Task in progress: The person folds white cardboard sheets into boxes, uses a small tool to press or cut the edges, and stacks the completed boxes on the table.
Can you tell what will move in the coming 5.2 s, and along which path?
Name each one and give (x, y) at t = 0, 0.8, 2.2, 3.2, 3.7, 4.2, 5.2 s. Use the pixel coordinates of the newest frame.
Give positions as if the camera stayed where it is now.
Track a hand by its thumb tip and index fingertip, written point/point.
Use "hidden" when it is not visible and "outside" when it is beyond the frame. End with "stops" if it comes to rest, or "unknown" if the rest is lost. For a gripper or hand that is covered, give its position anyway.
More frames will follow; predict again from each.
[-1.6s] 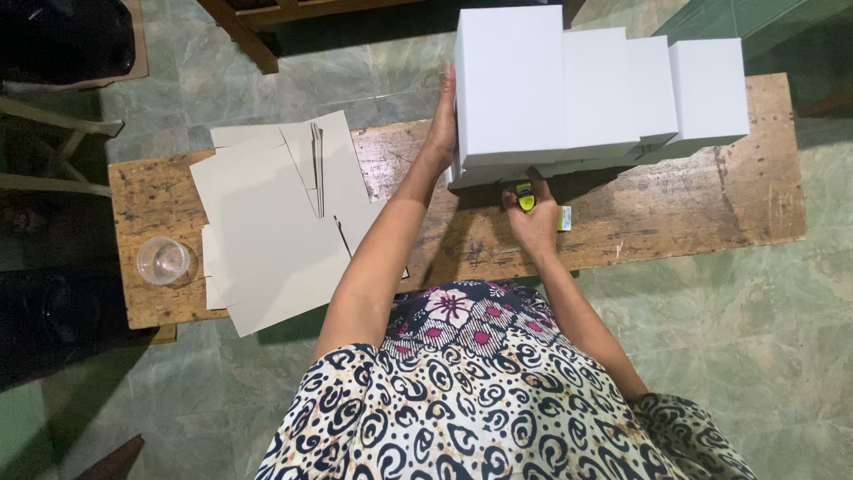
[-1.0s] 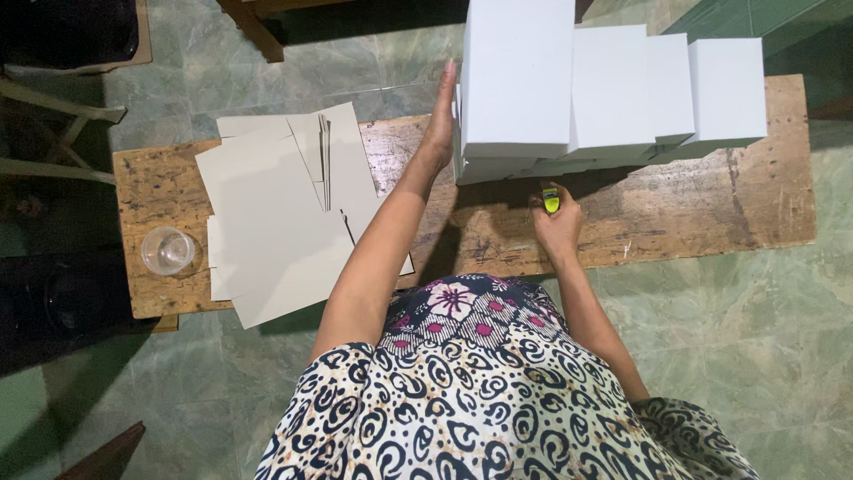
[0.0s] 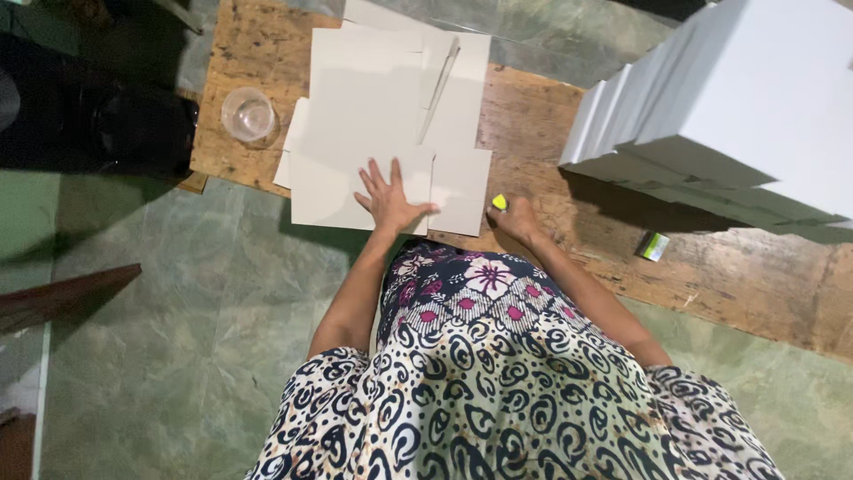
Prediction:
yellow-green stapler: (500, 203) (459, 197) (516, 162) (484, 195) (456, 237) (466, 230) (461, 201)
white die-cut cardboard sheet: (365, 131) (359, 156) (410, 133) (398, 138) (400, 139) (401, 139) (409, 147)
left hand: (435, 207)/(390, 158) (415, 215)/(411, 215) (432, 231)/(422, 175) (437, 236)/(427, 175) (433, 238)/(430, 175) (433, 238)/(430, 176) (399, 233)/(384, 236)
right hand: (484, 212)/(492, 211) (446, 202)/(452, 206) (501, 167)/(503, 164) (479, 201)/(481, 199) (463, 241)/(453, 214) (475, 226)/(460, 198) (454, 209)/(458, 183)

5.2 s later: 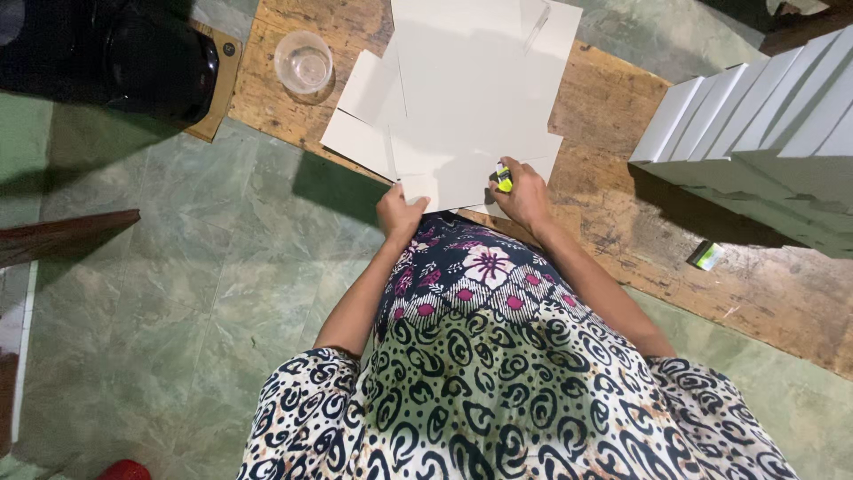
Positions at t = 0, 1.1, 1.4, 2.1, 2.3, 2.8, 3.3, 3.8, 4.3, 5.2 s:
yellow-green stapler: (503, 179) (514, 174) (517, 173) (564, 131) (555, 123) (559, 129) (527, 135) (487, 147) (476, 149) (559, 128)
white die-cut cardboard sheet: (462, 107) (450, 100) (453, 98) (461, 94) (459, 91) (463, 95) (460, 94) (459, 91) (460, 94) (480, 105)
left hand: (426, 197)/(409, 196) (503, 183)/(459, 152) (506, 182)/(467, 149) (414, 149)/(389, 142) (418, 151)/(392, 144) (418, 149)/(400, 153) (425, 146)/(415, 133) (469, 152)/(435, 120) (474, 157)/(448, 126) (414, 136)/(399, 130)
right hand: (493, 185)/(504, 158) (499, 176)/(509, 160) (503, 177)/(512, 161) (545, 128)/(558, 136) (537, 128)/(551, 127) (536, 134)/(553, 135) (529, 138)/(535, 131) (490, 154)/(491, 143) (488, 160)/(485, 151) (542, 142)/(548, 136)

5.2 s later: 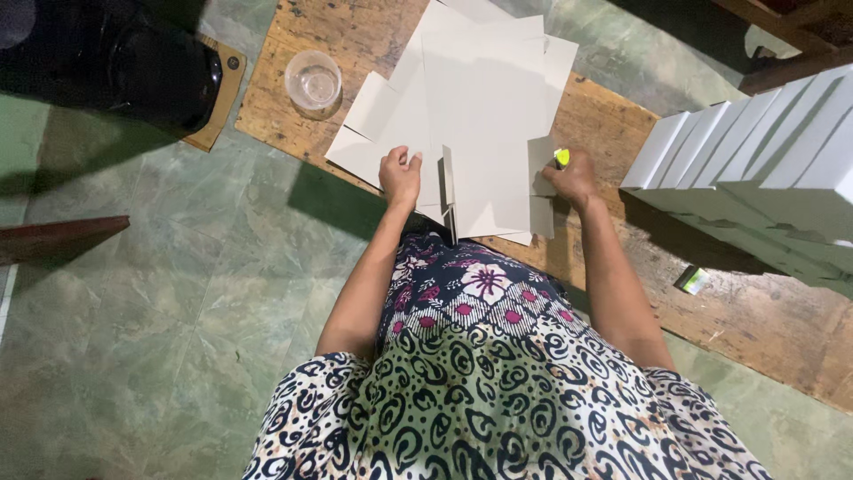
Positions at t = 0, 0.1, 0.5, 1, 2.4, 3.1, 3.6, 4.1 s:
yellow-green stapler: (561, 157) (564, 163) (573, 168) (531, 167) (506, 194) (555, 136) (545, 138) (549, 132)
white die-cut cardboard sheet: (486, 131) (486, 134) (494, 138) (488, 140) (499, 139) (496, 143) (483, 142) (479, 146)
left hand: (420, 157)/(406, 149) (422, 143)/(413, 138) (428, 171)/(411, 158) (441, 182)/(411, 163) (516, 203)/(485, 161) (478, 166)/(468, 170) (446, 146)/(430, 153) (445, 142)/(440, 141)
right hand: (544, 169)/(550, 163) (545, 174)/(551, 162) (548, 179)/(553, 175) (534, 173)/(547, 141) (490, 205)/(484, 186) (544, 146)/(555, 140) (531, 149)/(543, 145) (527, 140)/(538, 144)

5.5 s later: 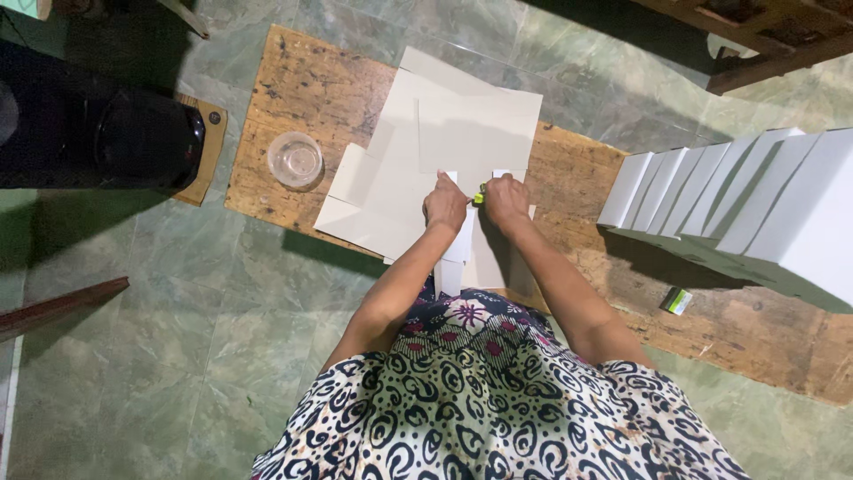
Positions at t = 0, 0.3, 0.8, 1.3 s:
yellow-green stapler: (480, 197) (495, 186) (532, 155) (525, 152)
left hand: (471, 196)/(440, 167) (448, 186)/(429, 179) (434, 161)/(409, 154) (437, 167)/(418, 172)
right hand: (494, 190)/(496, 188) (492, 191)/(507, 187) (519, 153)/(532, 155) (514, 154)/(529, 151)

